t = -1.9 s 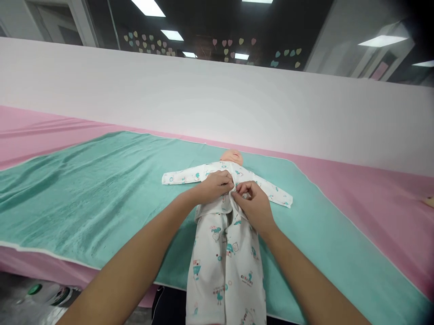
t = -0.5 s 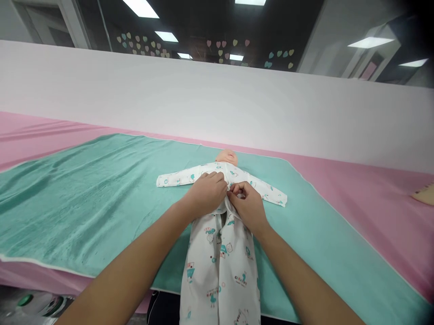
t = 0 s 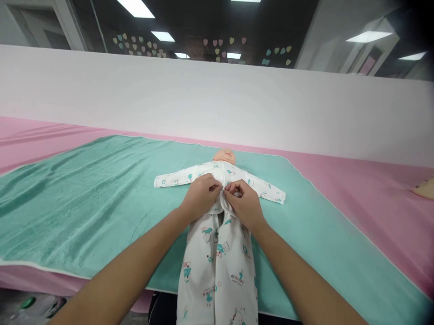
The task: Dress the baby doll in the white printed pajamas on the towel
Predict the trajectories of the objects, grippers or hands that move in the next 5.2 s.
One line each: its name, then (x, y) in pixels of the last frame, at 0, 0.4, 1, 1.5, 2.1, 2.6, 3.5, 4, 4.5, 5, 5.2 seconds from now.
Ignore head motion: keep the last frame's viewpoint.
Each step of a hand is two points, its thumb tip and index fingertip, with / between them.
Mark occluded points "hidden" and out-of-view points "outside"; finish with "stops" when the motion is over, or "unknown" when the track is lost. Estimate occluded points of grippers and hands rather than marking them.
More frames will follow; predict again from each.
left hand: (219, 187)/(220, 193) (218, 188)/(221, 192) (218, 188)/(220, 190) (219, 188)/(221, 190) (219, 186)/(223, 183) (193, 179)/(201, 175) (157, 178)/(160, 177) (211, 216)/(212, 217) outside/(221, 314) (197, 318)/(199, 312) outside
right hand: (228, 192)/(230, 193) (228, 193)/(229, 194) (225, 192)/(227, 189) (225, 192)/(225, 190) (228, 189)/(225, 190) (240, 193)/(237, 183) (283, 192)/(282, 187) (247, 222)/(242, 225) outside/(215, 320) (256, 321)/(247, 315) outside

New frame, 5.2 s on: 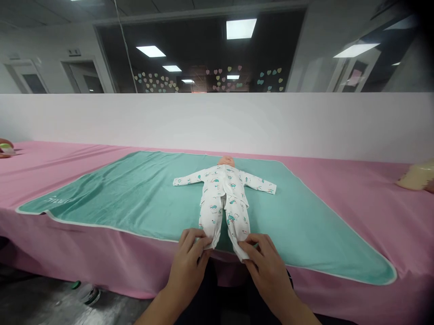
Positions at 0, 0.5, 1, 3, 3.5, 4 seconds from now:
baby doll in white printed pajamas: (224, 195) (225, 196) (223, 196) (227, 199) (225, 199) (224, 184)
left hand: (206, 245)/(212, 243) (215, 240)/(217, 240) (227, 228)/(231, 218) unknown
right hand: (250, 251)/(238, 244) (245, 253)/(241, 255) (229, 207)/(220, 201) unknown

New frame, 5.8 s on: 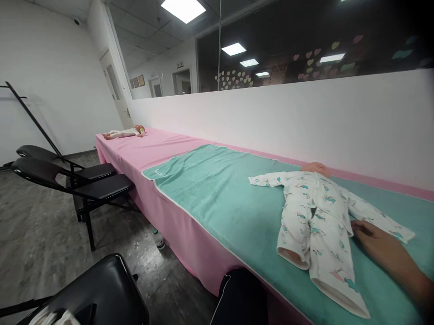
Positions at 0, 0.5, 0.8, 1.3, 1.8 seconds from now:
crumpled white baby garment: (54, 318) (175, 322) outside outside outside

